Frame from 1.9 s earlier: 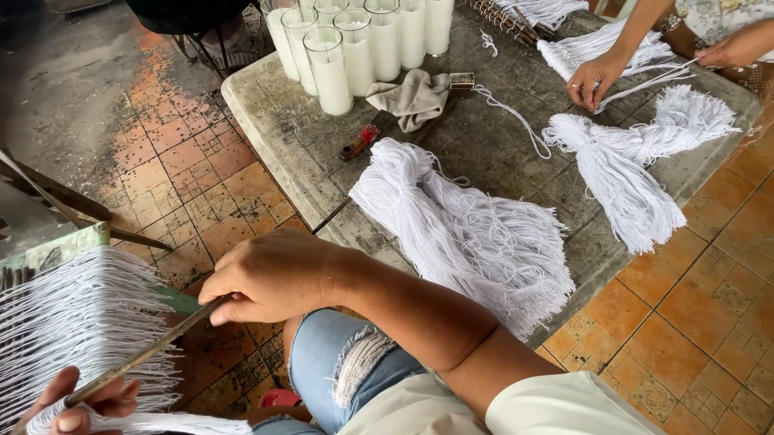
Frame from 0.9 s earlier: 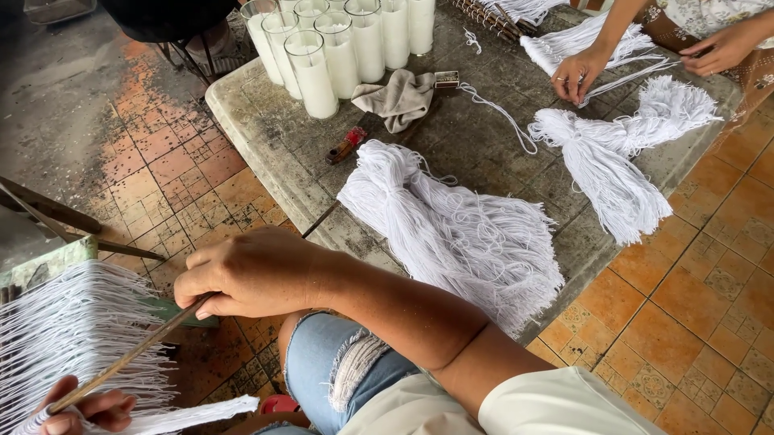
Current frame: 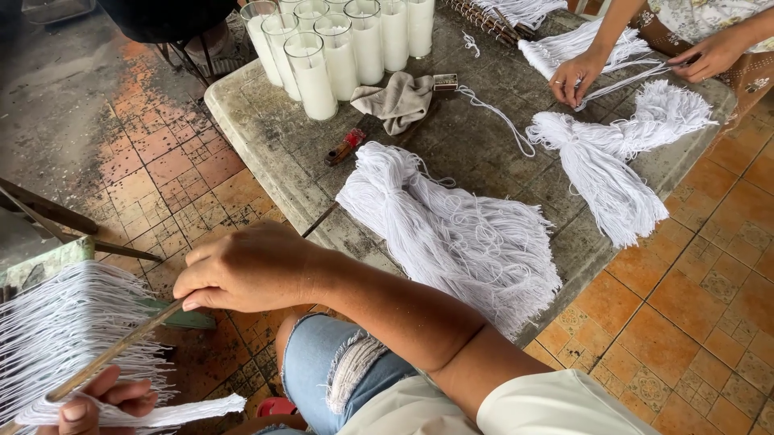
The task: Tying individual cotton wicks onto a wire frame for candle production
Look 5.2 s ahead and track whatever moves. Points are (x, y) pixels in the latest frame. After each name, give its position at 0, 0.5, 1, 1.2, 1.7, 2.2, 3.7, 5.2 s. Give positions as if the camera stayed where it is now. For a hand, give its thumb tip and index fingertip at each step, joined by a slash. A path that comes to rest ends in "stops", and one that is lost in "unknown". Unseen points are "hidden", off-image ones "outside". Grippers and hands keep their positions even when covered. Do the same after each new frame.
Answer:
long thin brown rod: (70, 387) (72, 402) (79, 395) (83, 391) (87, 389) (95, 386) (69, 344) outside
small bunch of white cotton wicks: (133, 417) (173, 391) (177, 384) (183, 383) (186, 381) (191, 378) (212, 386) (160, 364)
left hand: (83, 390)/(119, 369) (135, 374)/(162, 353) (146, 366)/(171, 343) (150, 362)/(174, 341) (155, 360)/(179, 344) (161, 354)/(183, 336) (189, 343)/(215, 330) (169, 369)/(190, 370)
right hand: (188, 302)/(179, 295) (173, 334)/(173, 326) (176, 330)/(186, 323) (177, 328)/(186, 320) (177, 333)/(185, 321) (177, 332)/(184, 322) (464, 272)/(423, 241) (196, 344)/(203, 342)

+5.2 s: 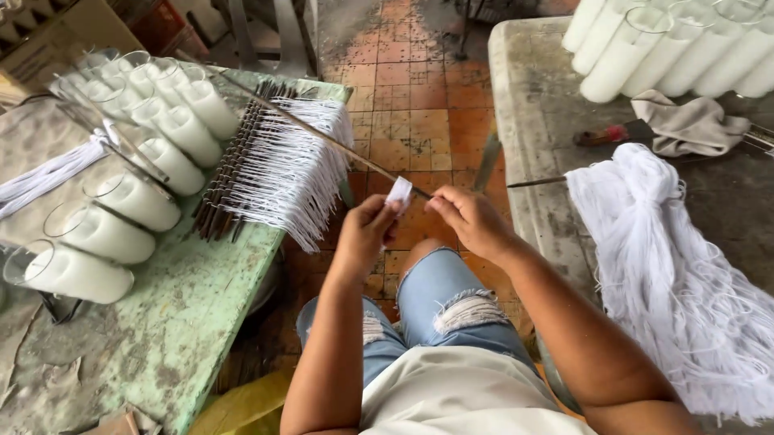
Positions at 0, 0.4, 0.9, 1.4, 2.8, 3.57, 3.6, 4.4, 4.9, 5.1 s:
long thin brown rod: (308, 128) (380, 104) (420, 104) (365, 127) (446, 122) (409, 134) (408, 133) (399, 100) (365, 86) (361, 82)
small bunch of white cotton wicks: (397, 199) (450, 229) (464, 231) (454, 257) (486, 251) (477, 226) (478, 227) (462, 254) (443, 219) (438, 199)
left hand: (400, 207)/(407, 218) (450, 231)/(449, 229) (458, 226)/(457, 226) (417, 192)/(417, 196) (374, 248)/(370, 255) (766, 275)/outside (760, 276)/outside (470, 226)/(467, 219) (445, 195)/(444, 192) (437, 194)/(434, 190)
right hand: (430, 203)/(428, 207) (464, 212)/(461, 216) (468, 220)/(470, 221) (469, 227)/(471, 230) (496, 212)/(499, 208) (474, 219)/(477, 212) (474, 219)/(478, 212) (476, 215)/(476, 219) (449, 179)/(450, 185) (448, 185)/(446, 188)

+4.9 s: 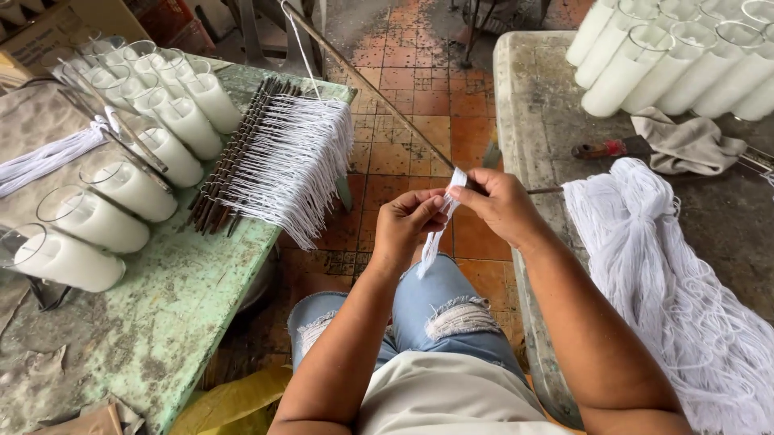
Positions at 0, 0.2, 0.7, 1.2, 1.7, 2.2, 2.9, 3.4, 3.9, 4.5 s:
long thin brown rod: (369, 87) (365, 82) (352, 136) (358, 146) (376, 142) (383, 99) (392, 145) (392, 118) (389, 105) (378, 131)
small bunch of white cotton wicks: (440, 224) (436, 204) (443, 232) (453, 234) (454, 237) (464, 226) (464, 244) (468, 238) (466, 229) (465, 242)
left hand: (444, 200)/(443, 196) (436, 198)/(433, 194) (360, 165)/(358, 164) (272, 125)/(272, 125) (318, 181)/(320, 167) (470, 221)/(464, 205) (333, 123)/(337, 130) (355, 181)/(358, 171) (484, 215)/(478, 206) (333, 123)/(338, 129)
right hand: (449, 184)/(449, 189) (447, 190)/(445, 193) (449, 203)/(452, 207) (465, 215)/(468, 225) (477, 208)/(478, 215) (480, 198)/(477, 200) (483, 209)/(484, 209) (488, 209)/(486, 211) (480, 203)/(479, 204) (480, 213)/(483, 217)

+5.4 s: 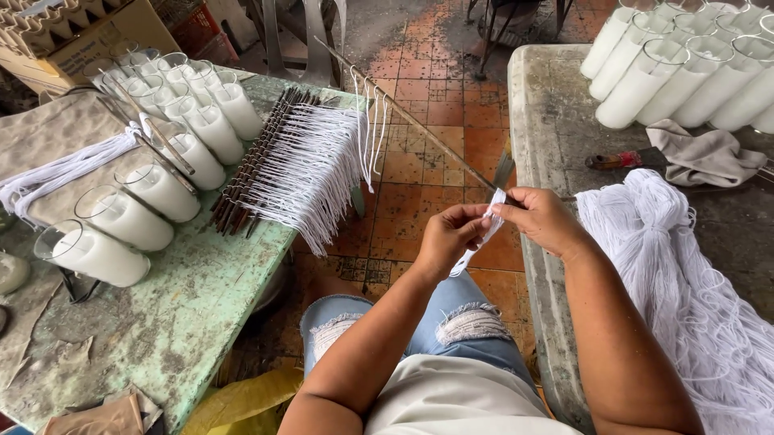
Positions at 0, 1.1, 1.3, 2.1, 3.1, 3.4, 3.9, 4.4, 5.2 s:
long thin brown rod: (409, 118) (395, 137) (400, 139) (401, 160) (392, 151) (405, 141) (401, 138) (393, 145) (364, 54)
small bunch of white cotton wicks: (484, 232) (478, 247) (478, 248) (477, 249) (478, 248) (477, 248) (480, 245) (473, 240) (461, 183)
left hand: (490, 219)/(488, 210) (363, 146)/(365, 151) (370, 196)/(375, 198) (363, 158)/(371, 133) (377, 163)/(379, 165) (387, 249)/(393, 251) (466, 213)/(467, 209) (395, 167)/(403, 171) (477, 162)/(466, 155)
right hand: (493, 205)/(490, 207) (488, 222)/(488, 221) (489, 223)/(489, 221) (489, 228)/(487, 226) (484, 227)/(482, 225) (485, 222)/(485, 221) (480, 223)/(482, 224) (478, 206)/(480, 206) (472, 146)/(472, 155)

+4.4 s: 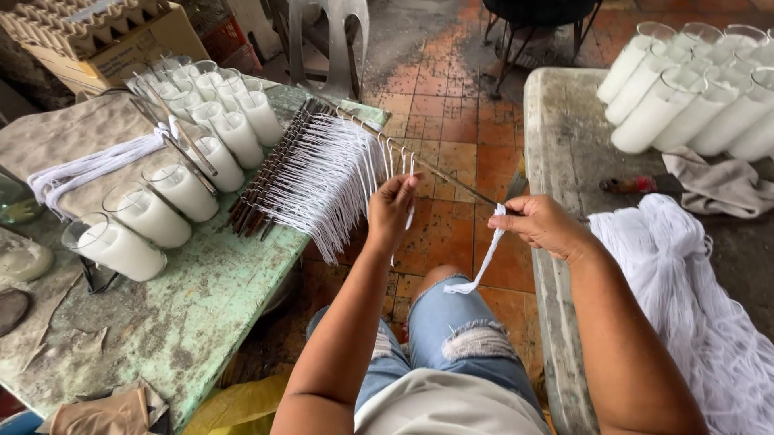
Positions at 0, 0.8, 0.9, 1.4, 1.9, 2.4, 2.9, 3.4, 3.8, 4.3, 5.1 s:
long thin brown rod: (414, 157) (392, 70) (388, 67) (390, 59) (378, 84) (377, 89) (402, 82) (380, 104) (378, 111) (387, 95) (384, 71)
small bunch of white cotton wicks: (489, 254) (479, 197) (475, 203) (471, 190) (472, 210) (471, 207) (472, 210) (463, 201) (453, 211) (463, 205) (460, 205)
left hand: (414, 178)/(422, 182) (495, 177)/(485, 169) (486, 170)/(480, 168) (477, 177)/(471, 175) (453, 157)/(455, 161) (387, 123)/(392, 127) (401, 244)/(404, 246) (464, 165)/(462, 169) (410, 157)/(416, 156) (418, 217)/(425, 232) (462, 169)/(462, 173)
right hand: (494, 220)/(496, 220) (491, 161)/(491, 170) (492, 159)/(490, 166) (487, 166)/(485, 167) (483, 177)/(480, 177) (483, 181)/(481, 182) (489, 178)/(486, 178) (479, 180)/(477, 185) (477, 182)/(475, 188) (478, 178)/(474, 180) (477, 172)/(477, 172)

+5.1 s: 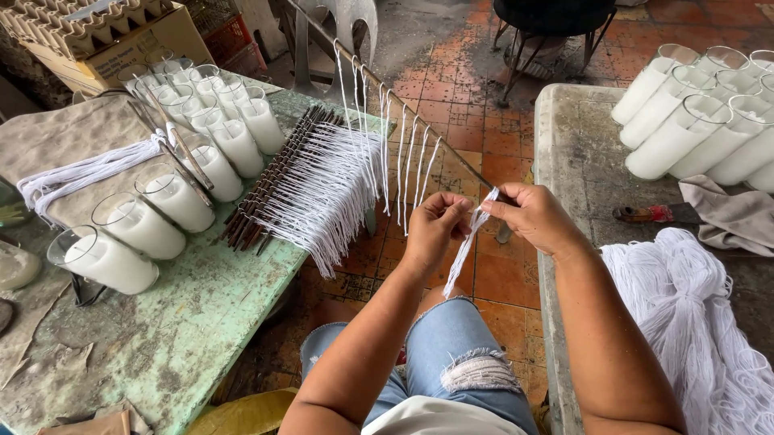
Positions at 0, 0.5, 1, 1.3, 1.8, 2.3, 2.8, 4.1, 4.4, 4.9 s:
long thin brown rod: (393, 97) (425, 85) (439, 122) (441, 112) (415, 81) (400, 93) (393, 108) (402, 94) (394, 111) (397, 114)
small bunch of white cotton wicks: (467, 240) (488, 240) (492, 220) (483, 233) (481, 223) (472, 235) (470, 230) (486, 205) (470, 239) (470, 238)
left hand: (471, 202)/(470, 205) (483, 206)/(480, 209) (471, 186)/(473, 189) (466, 197)/(467, 198) (474, 202)/(477, 208) (472, 191)/(474, 199) (463, 185)/(457, 183) (487, 219)/(479, 207) (450, 185)/(454, 192) (415, 253)/(419, 250)
right hand: (486, 207)/(486, 207) (491, 203)/(506, 206) (490, 212)/(499, 214) (489, 203)/(497, 216) (486, 201)/(487, 203) (479, 204)/(484, 211) (476, 214)/(490, 224) (483, 206)/(481, 209) stops

